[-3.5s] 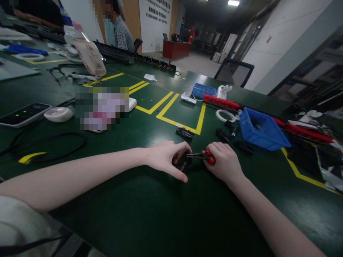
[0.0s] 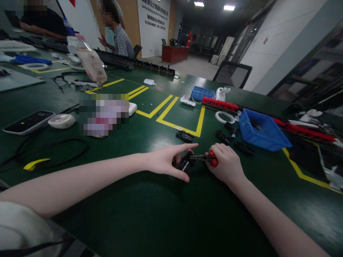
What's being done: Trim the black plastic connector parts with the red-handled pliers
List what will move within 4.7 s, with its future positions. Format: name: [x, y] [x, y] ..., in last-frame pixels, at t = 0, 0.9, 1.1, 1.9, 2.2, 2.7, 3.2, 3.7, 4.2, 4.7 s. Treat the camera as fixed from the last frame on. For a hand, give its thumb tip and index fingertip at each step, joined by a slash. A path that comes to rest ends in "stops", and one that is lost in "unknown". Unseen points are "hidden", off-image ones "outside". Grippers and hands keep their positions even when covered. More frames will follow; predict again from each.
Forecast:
left hand: [189, 183]/[199, 145] [189, 175]/[197, 151] [186, 172]/[198, 152] [191, 172]/[185, 163] [191, 172]/[189, 160] [189, 170]/[190, 157] [191, 175]/[182, 162] [193, 171]/[184, 161] [191, 173]/[191, 158] [191, 174]/[192, 159]

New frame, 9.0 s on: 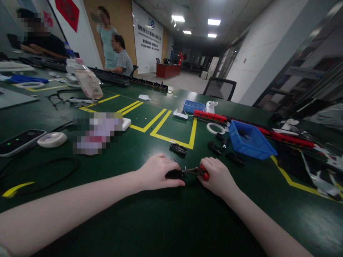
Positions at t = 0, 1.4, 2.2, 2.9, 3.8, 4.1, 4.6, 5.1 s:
left hand: [183, 184]/[179, 174] [184, 188]/[181, 175] [184, 186]/[179, 183] [184, 189]/[184, 176] [184, 190]/[183, 174] [184, 190]/[183, 175] [183, 190]/[185, 171] [184, 190]/[181, 176]

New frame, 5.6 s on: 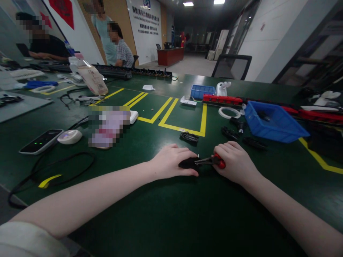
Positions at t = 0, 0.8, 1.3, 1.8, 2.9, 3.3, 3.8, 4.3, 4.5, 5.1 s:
red-handled pliers: [215, 161] [214, 160] [215, 160] [214, 159] [226, 162] [241, 159] [226, 174] [221, 180] stops
black plastic connector part: [189, 164] [189, 164] [188, 163] [189, 164] [183, 166] [182, 163] [182, 160] [183, 159] [184, 161] [184, 163]
left hand: [198, 177]/[197, 158] [199, 178]/[197, 159] [199, 174]/[197, 157] [198, 174]/[197, 159] [182, 169]/[200, 165] [188, 178]/[196, 142] [189, 174]/[195, 147] [188, 172]/[201, 151] [189, 174]/[201, 153] [190, 176]/[202, 155]
right hand: [215, 158]/[216, 159] [214, 160]/[215, 158] [215, 160]/[216, 159] [213, 160]/[215, 158] [231, 173]/[238, 154] [242, 169]/[250, 152] [228, 184]/[232, 163] [225, 191]/[226, 169] [224, 190]/[226, 170] [220, 190]/[221, 169]

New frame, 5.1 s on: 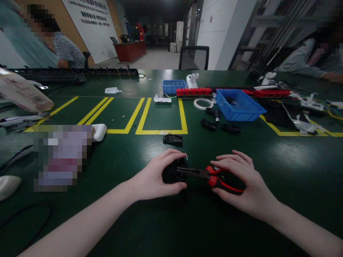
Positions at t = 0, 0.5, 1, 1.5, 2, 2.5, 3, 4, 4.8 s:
left hand: [184, 185]/[190, 157] [184, 186]/[191, 157] [186, 189]/[189, 158] [185, 194]/[190, 159] [186, 195]/[191, 163] [187, 195]/[192, 161] [186, 198]/[191, 158] [186, 193]/[191, 160] [186, 192]/[191, 160]
right hand: [215, 186]/[211, 166] [214, 188]/[211, 174] [213, 192]/[210, 175] [213, 191]/[211, 176] [213, 191]/[210, 176] [214, 189]/[210, 175] [214, 189]/[211, 174] [214, 188]/[211, 171] [213, 189]/[212, 175]

